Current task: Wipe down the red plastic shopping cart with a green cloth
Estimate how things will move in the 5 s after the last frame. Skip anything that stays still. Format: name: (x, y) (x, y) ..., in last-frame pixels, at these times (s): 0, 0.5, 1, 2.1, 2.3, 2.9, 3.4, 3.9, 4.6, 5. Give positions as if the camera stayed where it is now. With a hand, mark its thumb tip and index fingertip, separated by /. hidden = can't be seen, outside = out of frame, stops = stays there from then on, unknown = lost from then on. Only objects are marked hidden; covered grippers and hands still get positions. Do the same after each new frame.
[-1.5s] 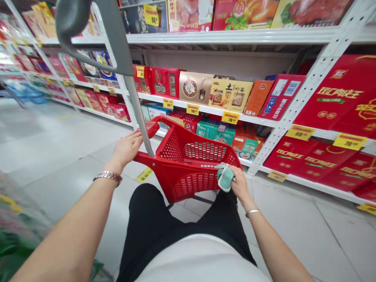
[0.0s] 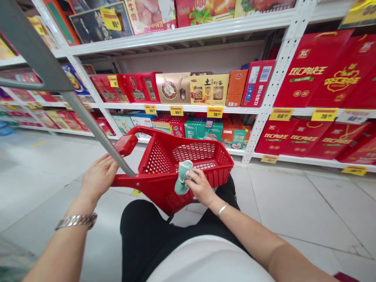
red plastic shopping cart: (179, 169) (175, 164) (169, 164) (161, 166) (163, 165) (162, 163) (162, 165) (160, 163) (154, 161) (154, 170)
green cloth: (184, 176) (228, 157) (184, 160) (209, 153) (197, 158) (130, 176) (182, 161) (192, 156) (168, 200) (195, 186)
left hand: (117, 160)/(122, 159) (119, 163)/(121, 158) (120, 162)/(122, 158) (111, 167)/(109, 165) (111, 167)/(110, 164) (110, 170)/(110, 166) (112, 169)/(110, 165) (100, 160)/(95, 153) (150, 174)/(152, 172) (147, 175)/(147, 172)
right hand: (186, 182)/(182, 183) (229, 158)/(233, 151) (185, 168)/(187, 160) (208, 156)/(208, 150) (195, 165)/(195, 158) (140, 188)/(125, 173) (187, 166)/(179, 155) (195, 161)/(190, 152) (173, 206)/(163, 195) (200, 187)/(190, 183)

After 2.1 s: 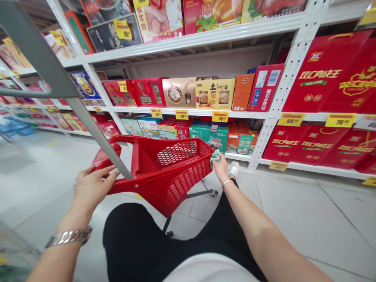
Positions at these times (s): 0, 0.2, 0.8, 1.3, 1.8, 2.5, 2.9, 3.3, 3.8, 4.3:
red plastic shopping cart: (166, 170) (167, 169) (166, 167) (166, 170) (164, 167) (159, 166) (158, 175) (159, 169) (157, 168) (164, 170)
green cloth: (215, 158) (202, 163) (134, 180) (187, 166) (197, 161) (171, 207) (199, 193) (163, 219) (192, 194) (184, 203)
left hand: (116, 170)/(116, 168) (117, 170)/(116, 167) (115, 174)/(116, 169) (117, 172)/(116, 168) (107, 163)/(102, 156) (154, 178)/(157, 176) (152, 179)/(151, 176) (157, 182)/(154, 177) (159, 182)/(164, 179) (152, 179)/(155, 171)
right hand: (214, 161)/(214, 155) (200, 170)/(200, 163) (143, 193)/(130, 178) (192, 171)/(184, 160) (200, 166)/(195, 157) (176, 213)/(166, 202) (205, 195)/(194, 190) (166, 225)/(158, 219) (201, 196)/(188, 193) (194, 207)/(182, 202)

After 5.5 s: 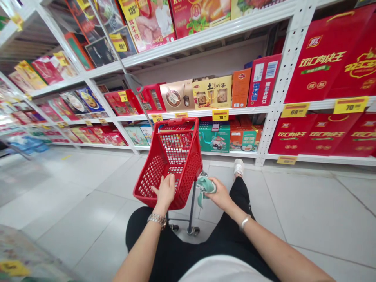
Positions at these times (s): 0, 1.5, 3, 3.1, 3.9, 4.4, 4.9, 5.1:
red plastic shopping cart: (172, 163) (175, 166) (166, 170) (165, 170) (147, 175) (136, 181) (134, 186) (142, 183)
green cloth: (205, 187) (203, 150) (199, 147) (197, 149) (174, 171) (190, 165) (160, 177) (167, 166)
left hand: (172, 178)/(173, 176) (149, 193)/(149, 192) (124, 174)/(136, 176) (131, 170)/(140, 168) (156, 168)/(157, 164) (176, 181)/(163, 173) (152, 198)/(152, 199) (148, 201)/(151, 203)
right hand: (205, 193)/(205, 183) (207, 152)/(201, 149) (207, 148)/(197, 143) (204, 149)/(196, 144) (181, 176)/(172, 162) (188, 174)/(192, 155) (157, 176)/(152, 168) (166, 167)/(162, 165)

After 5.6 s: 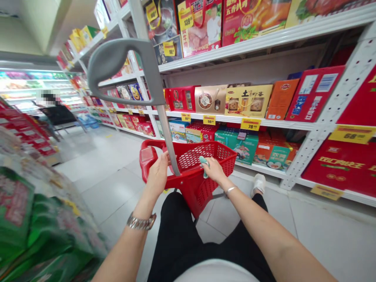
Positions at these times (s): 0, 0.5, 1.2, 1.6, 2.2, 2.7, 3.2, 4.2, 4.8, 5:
red plastic shopping cart: (192, 170) (208, 171) (219, 171) (217, 175) (213, 176) (214, 177) (214, 174) (207, 172) (203, 171) (202, 167)
green cloth: (204, 164) (208, 167) (202, 168) (190, 170) (225, 181) (202, 180) (219, 181) (199, 176) (234, 179) (234, 178)
left hand: (164, 156)/(173, 154) (169, 139)/(181, 150) (163, 146)/(177, 143) (156, 149)/(169, 147) (171, 148)/(174, 159) (164, 148)/(166, 158) (193, 179)/(192, 163) (188, 174)/(188, 165) (182, 168)/(185, 161) (185, 165)/(186, 158)
right hand: (203, 165)/(202, 164) (205, 169)/(206, 164) (201, 172)/(200, 165) (190, 177)/(188, 167) (223, 185)/(220, 180) (205, 185)/(200, 178) (220, 184)/(218, 180) (199, 185)/(196, 173) (235, 182)/(233, 177) (235, 181)/(234, 176)

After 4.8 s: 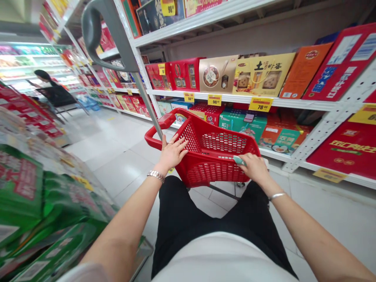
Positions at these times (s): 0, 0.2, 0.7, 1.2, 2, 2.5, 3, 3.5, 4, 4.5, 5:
red plastic shopping cart: (207, 152) (206, 148) (200, 147) (193, 150) (197, 146) (204, 146) (212, 144) (211, 143) (212, 144) (213, 151) (210, 148)
green cloth: (239, 161) (238, 159) (206, 170) (208, 177) (224, 166) (223, 174) (201, 173) (196, 174) (191, 164) (243, 143) (238, 145)
left hand: (186, 149)/(188, 142) (189, 146)/(189, 139) (194, 155)/(195, 154) (186, 160)/(185, 155) (189, 161)/(189, 153) (192, 153)/(192, 147) (189, 157)/(191, 153) (188, 159)/(183, 153) (182, 163)/(177, 156) (174, 164)/(173, 157) (185, 153)/(177, 150)
right hand: (239, 163)/(237, 159) (239, 162)/(238, 158) (205, 177)/(205, 167) (211, 183)/(205, 176) (226, 171)/(221, 167) (225, 178)/(220, 172) (204, 181)/(200, 170) (195, 181)/(191, 172) (193, 173)/(189, 160) (247, 143)/(239, 135) (239, 144)/(237, 137)

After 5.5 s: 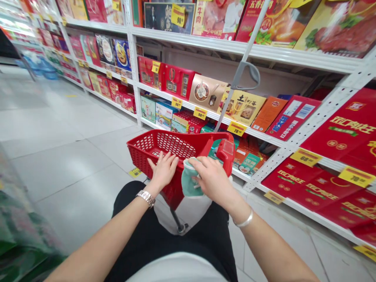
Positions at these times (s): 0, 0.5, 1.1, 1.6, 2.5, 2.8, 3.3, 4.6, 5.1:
red plastic shopping cart: (176, 161) (173, 159) (168, 165) (168, 161) (183, 162) (189, 160) (190, 160) (188, 167) (188, 166)
green cloth: (191, 180) (186, 178) (228, 164) (204, 153) (219, 151) (184, 173) (222, 173) (205, 175) (190, 171)
left hand: (176, 159)/(176, 156) (184, 168)/(191, 166) (185, 170)/(192, 174) (163, 164)/(172, 168) (157, 166)/(166, 159) (165, 167)/(166, 163) (157, 143)/(159, 141) (135, 137)/(144, 140) (132, 136)/(137, 138)
right hand: (195, 174)/(188, 162) (187, 190)/(183, 172) (225, 173)/(221, 159) (200, 156)/(201, 157) (213, 149)/(214, 152) (170, 185)/(177, 166) (217, 174)/(216, 172) (202, 181)/(204, 170) (187, 175)/(188, 166)

